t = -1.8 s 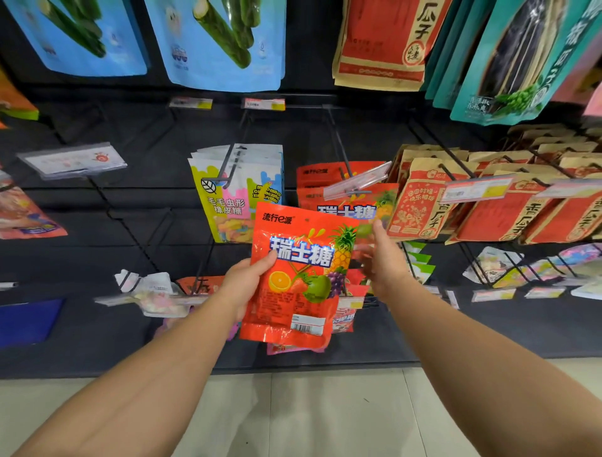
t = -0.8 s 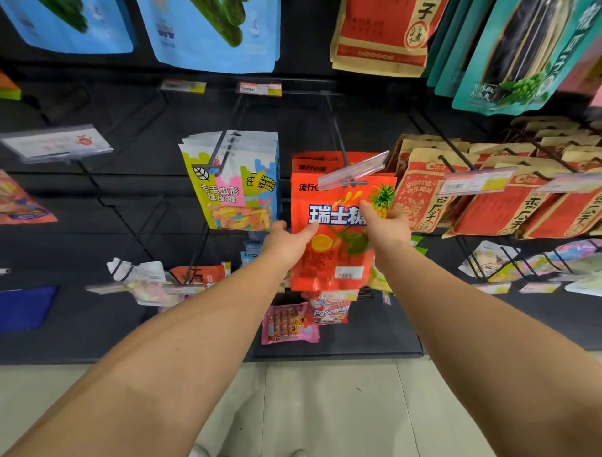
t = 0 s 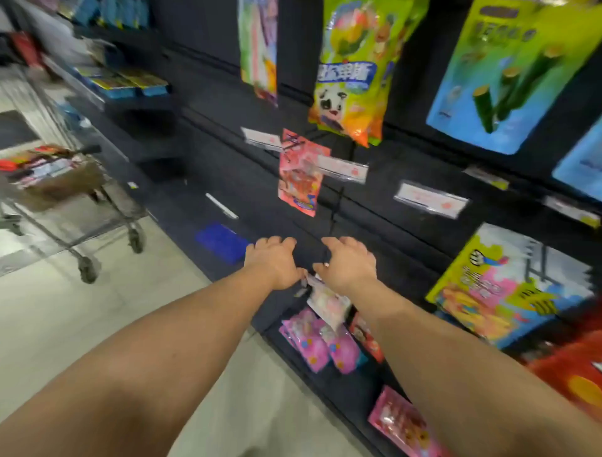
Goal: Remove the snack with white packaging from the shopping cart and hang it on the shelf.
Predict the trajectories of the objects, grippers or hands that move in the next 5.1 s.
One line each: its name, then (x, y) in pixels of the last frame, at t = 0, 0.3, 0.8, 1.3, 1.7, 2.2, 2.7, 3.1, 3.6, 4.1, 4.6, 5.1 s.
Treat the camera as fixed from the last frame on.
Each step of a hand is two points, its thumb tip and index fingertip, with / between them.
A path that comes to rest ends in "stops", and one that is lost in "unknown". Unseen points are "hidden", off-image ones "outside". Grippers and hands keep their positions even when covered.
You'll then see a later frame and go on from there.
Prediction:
red Swiss candy bag with clear window: hidden (34, 156) (34, 156) (34, 156) (34, 156) (34, 156) (34, 156) (34, 156) (34, 158) (30, 139) (51, 107) (34, 116)
left hand: (310, 268)/(292, 240) (143, 209)/(127, 183) (40, 176)/(18, 161) outside outside outside outside (8, 138)/(11, 141) (24, 154)/(24, 159) (25, 136)/(25, 142) (46, 103)/(52, 106) (47, 101)/(52, 106)
right hand: (314, 263)/(323, 236) (147, 208)/(162, 186) (43, 165)/(51, 149) outside outside outside/(2, 102) (12, 107)/(26, 107) (26, 137)/(44, 140) (43, 156)/(65, 163) (40, 135)/(47, 141) (53, 100)/(68, 116) (35, 113)/(46, 122)

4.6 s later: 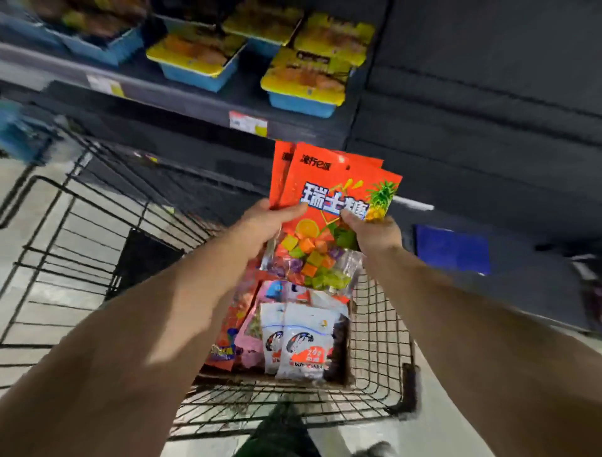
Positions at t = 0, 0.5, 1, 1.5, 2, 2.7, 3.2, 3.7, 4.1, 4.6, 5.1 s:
red Swiss candy bag with clear window: (326, 219) outside outside outside outside outside outside outside outside outside outside
red Swiss candy bag with clear window: (281, 179) outside outside outside outside outside outside outside outside outside outside
left hand: (303, 213)/(303, 211) outside outside outside outside outside outside outside outside outside outside
right hand: (336, 205)/(353, 218) outside outside outside outside outside outside outside outside outside outside

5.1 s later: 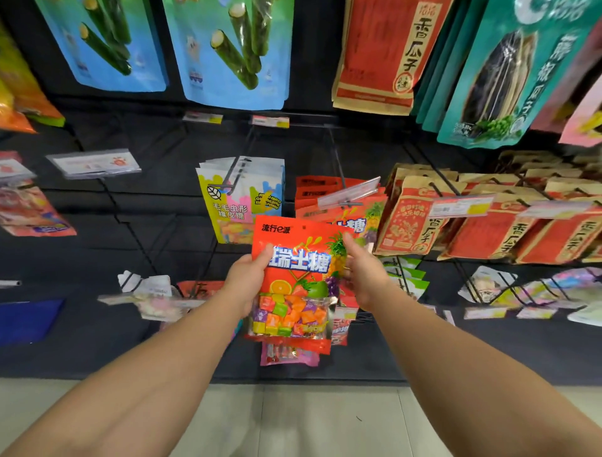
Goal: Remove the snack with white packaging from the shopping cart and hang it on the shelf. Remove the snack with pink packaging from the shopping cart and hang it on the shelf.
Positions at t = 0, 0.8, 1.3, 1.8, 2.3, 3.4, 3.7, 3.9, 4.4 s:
red Swiss candy bag with clear window: (295, 283) (339, 260) (338, 246) stops
left hand: (272, 246)/(275, 259) (314, 220)/(308, 243) (307, 239)/(278, 234) (172, 294)/(152, 280) outside unknown
right hand: (339, 233)/(339, 247) (365, 213)/(382, 226) (355, 232)/(367, 241) (173, 295)/(178, 266) outside unknown

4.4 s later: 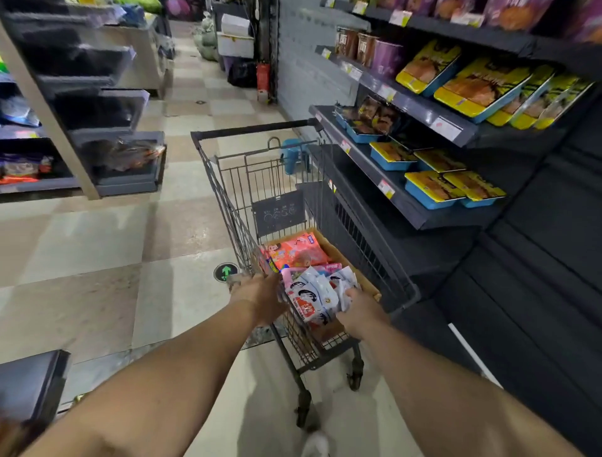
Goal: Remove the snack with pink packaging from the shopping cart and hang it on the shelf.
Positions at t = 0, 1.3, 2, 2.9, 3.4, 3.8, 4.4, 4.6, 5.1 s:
White Rabbit candy bag: (310, 298) (310, 298) (313, 286) (529, 438) hidden hidden hidden hidden hidden
White Rabbit candy bag: hidden (301, 278) (306, 272) (507, 383) hidden hidden hidden hidden hidden
left hand: (289, 303)/(280, 277) (302, 276)/(303, 269) (317, 272)/(317, 276) (551, 412)/(555, 417) unknown
right hand: (335, 310)/(344, 292) (326, 307)/(335, 311) (329, 288)/(325, 294) outside unknown

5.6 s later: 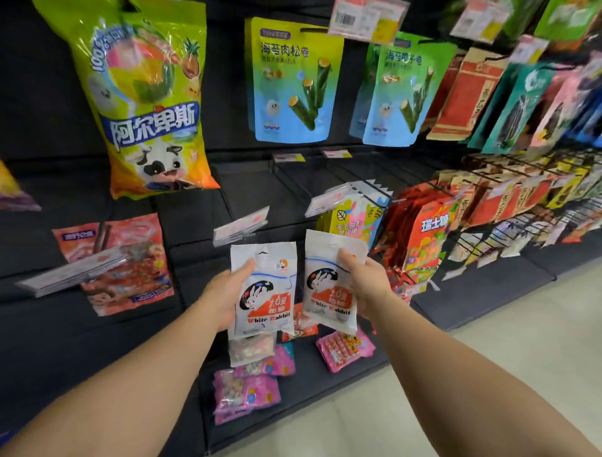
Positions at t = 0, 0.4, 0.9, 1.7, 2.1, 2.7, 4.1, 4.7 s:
White Rabbit candy bag: (333, 281) (325, 253) (321, 246) (302, 219) (292, 205) (292, 205) hidden hidden
White Rabbit candy bag: (263, 290) (268, 285) (281, 285) (314, 255) (316, 251) (308, 237) hidden hidden
left hand: (257, 261)/(260, 271) (261, 256)/(266, 266) (274, 258)/(275, 269) (306, 232)/(308, 240) (309, 222)/(309, 232) (285, 265)/(262, 266) unknown
right hand: (337, 251)/(334, 258) (332, 214)/(334, 230) (322, 215)/(321, 228) (321, 223)/(317, 227) (322, 216)/(320, 218) (304, 261)/(307, 266) unknown

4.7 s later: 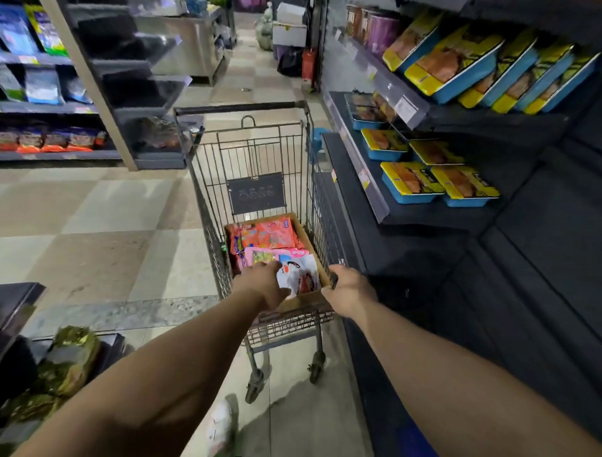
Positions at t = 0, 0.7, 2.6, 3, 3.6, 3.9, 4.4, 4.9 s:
White Rabbit candy bag: hidden (296, 260) (292, 295) (293, 301) (309, 275) (339, 295) hidden hidden
White Rabbit candy bag: hidden (291, 254) (296, 265) (297, 268) (309, 246) (344, 262) outside hidden
left hand: (290, 289)/(278, 262) (283, 265)/(285, 257) (302, 272)/(302, 277) (301, 279)/(301, 281) (309, 246)/(317, 256) (353, 266)/(357, 269) unknown
right hand: (323, 285)/(327, 271) (290, 271)/(302, 269) (306, 287)/(302, 293) (310, 288)/(310, 304) (328, 264)/(327, 268) (363, 289)/(360, 294) unknown

